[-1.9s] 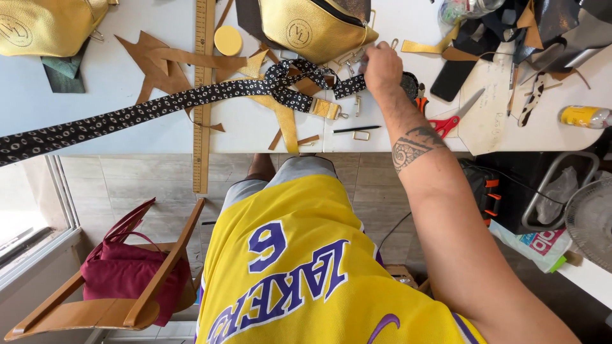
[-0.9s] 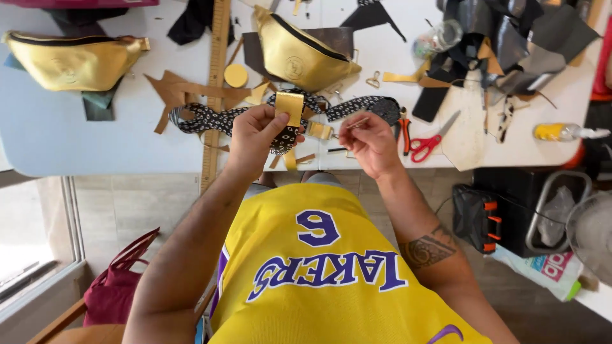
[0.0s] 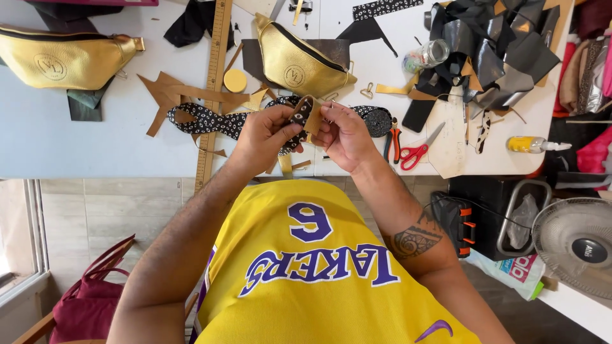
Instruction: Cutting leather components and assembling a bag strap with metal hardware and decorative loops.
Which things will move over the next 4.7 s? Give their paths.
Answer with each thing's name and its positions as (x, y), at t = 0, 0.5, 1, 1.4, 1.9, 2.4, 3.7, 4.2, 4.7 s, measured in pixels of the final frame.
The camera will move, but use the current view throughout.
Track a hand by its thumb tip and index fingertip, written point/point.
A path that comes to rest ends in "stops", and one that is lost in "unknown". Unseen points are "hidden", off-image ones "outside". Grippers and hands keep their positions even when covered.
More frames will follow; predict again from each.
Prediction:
black patterned strap: (229, 124) (213, 123) (206, 120) (219, 127) (225, 126) (228, 123) (232, 117) stops
gold leather tab: (311, 115) (297, 111) (284, 121) (303, 129) (311, 134) (308, 147) (313, 124) (312, 141) (322, 149)
metal swivel snap hook: (330, 106) (325, 120) (320, 137) (317, 136) (322, 134) (315, 146) (328, 126) (317, 138) (322, 144)
left hand: (302, 128)/(305, 123) (280, 111)/(278, 121) (262, 123)/(267, 131) (291, 133)/(285, 142) (314, 136)/(316, 117) (316, 137)/(317, 131) (304, 124)/(305, 108) (319, 140)/(319, 123) (325, 145)/(322, 132)
right hand: (321, 109)/(319, 112) (315, 108)/(309, 112) (318, 143)/(317, 134) (312, 140)/(317, 136) (322, 135)/(320, 135) (316, 143)/(319, 138) (330, 123)/(332, 119) (318, 133)/(320, 129) (324, 133)/(325, 133)

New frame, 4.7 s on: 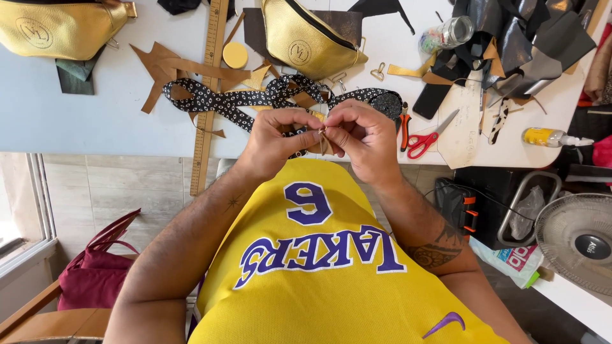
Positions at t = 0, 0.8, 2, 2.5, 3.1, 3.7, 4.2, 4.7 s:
gold leather tab: (322, 141) (327, 149) (321, 141) (318, 139) (319, 155) (325, 120) (322, 136) (324, 139)
metal swivel snap hook: (322, 137) (325, 145) hidden (341, 149) (334, 141) (350, 120) (344, 139) (350, 137)
left hand: (326, 137)/(323, 122) (323, 148)/(320, 133) (314, 139)/(314, 127) (319, 140)/(319, 122) (326, 140)/(319, 118) (338, 149)/(315, 132) (319, 137)/(307, 140) (318, 136)/(306, 145)
right hand: (325, 124)/(327, 124) (324, 131)/(327, 126) (330, 135)/(333, 135) (316, 155)/(321, 142) (316, 149)/(330, 137) (333, 119)/(353, 124) (328, 143)/(344, 156) (334, 137)/(347, 157)

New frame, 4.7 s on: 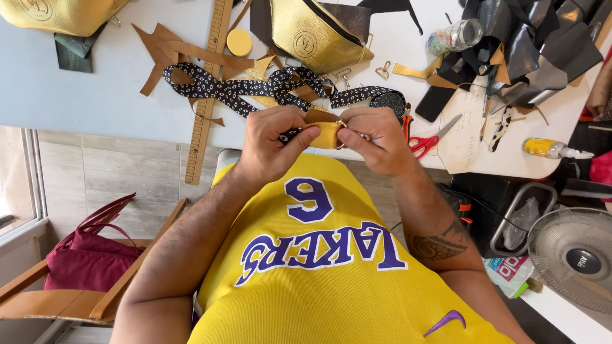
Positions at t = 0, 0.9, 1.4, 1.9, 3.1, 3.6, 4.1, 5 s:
black patterned strap: (224, 91) (227, 88) (230, 89) (230, 91) (235, 93) (238, 96) stops
metal swivel snap hook: (352, 131) (347, 133) (347, 131) (348, 132) (350, 133) (350, 137) (353, 139) (345, 147)
left hand: (319, 128)/(306, 137) (318, 135)/(311, 117) (318, 129)/(315, 124) (319, 132)/(311, 124) (313, 109)/(316, 101) (315, 110)/(320, 100) (320, 113)/(328, 103) (329, 168)/(334, 97)
right hand: (335, 130)/(347, 152) (317, 133)/(323, 122) (323, 127)/(324, 119) (321, 129)/(323, 123) (321, 135)/(326, 117) (319, 140)/(324, 120) (325, 140)/(331, 122) (318, 146)/(322, 134)

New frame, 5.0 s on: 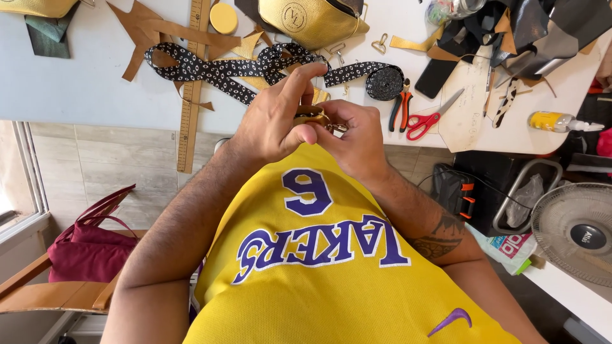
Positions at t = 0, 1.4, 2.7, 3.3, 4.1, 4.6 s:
black patterned strap: (215, 73) (220, 68) (227, 68) (227, 65) (222, 62) (220, 63)
gold leather tab: (309, 116) (319, 106) (320, 111) (321, 128) (323, 122) (323, 120)
metal swivel snap hook: (336, 126) (352, 107) (349, 106) (334, 124) (359, 120) (365, 117)
left hand: (316, 148)/(321, 71) (302, 98)/(306, 95) (309, 104)/(307, 101) (317, 114)/(312, 113) (313, 118)/(312, 118) (313, 118)/(313, 102)
right hand: (306, 126)/(310, 113) (321, 108)/(323, 100) (336, 101)/(340, 113) (339, 123)/(334, 134) (331, 124)/(353, 126) (337, 113)/(354, 120)

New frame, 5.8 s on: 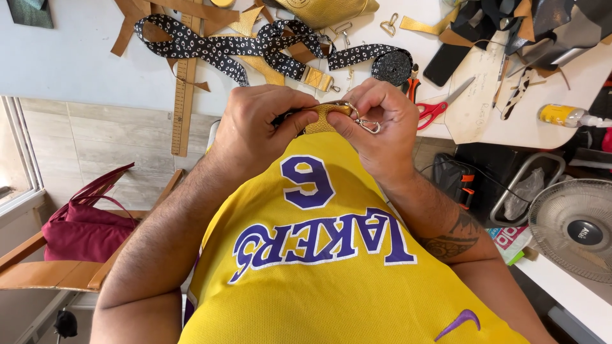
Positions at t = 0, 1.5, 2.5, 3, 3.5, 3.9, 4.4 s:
black patterned strap: (210, 49) (195, 31) (203, 46) (205, 47) (197, 49) (205, 49) (214, 53)
gold leather tab: (325, 117) (307, 100) (318, 76) (321, 74) (319, 95) (334, 86) (337, 93)
metal swivel snap hook: (365, 121) (354, 102) (345, 58) (350, 71) (364, 76) (378, 81) (384, 81)
left hand: (314, 112)/(319, 102) (300, 92)/(302, 81) (313, 68)/(307, 71) (314, 69)/(310, 70) (323, 81)/(322, 85) (317, 85)/(321, 49) (311, 78)/(326, 69)
right hand: (329, 115)/(359, 115) (320, 102)/(325, 87) (318, 65)/(321, 66) (323, 90)/(318, 53) (323, 95)/(320, 90) (334, 82)/(341, 79) (337, 79)/(342, 75)

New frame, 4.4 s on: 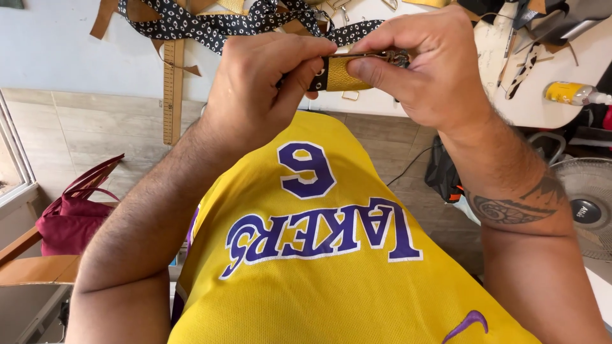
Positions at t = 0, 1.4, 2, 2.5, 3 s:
black patterned strap: (206, 29) (197, 17) (200, 20) (200, 26) (193, 27)
gold leather tab: (344, 74) (330, 79) (321, 94) (318, 102) (314, 102)
metal swivel snap hook: (397, 58) (367, 64) (369, 85) (366, 91) (361, 93)
left hand: (316, 56)/(333, 46) (316, 63)/(311, 78) (309, 79)/(302, 88) (305, 85)/(300, 94) (306, 92)/(301, 85)
right hand: (344, 58)/(350, 53) (342, 87)/(331, 55) (335, 91)/(329, 81) (322, 102)/(327, 91) (318, 99)/(323, 95)

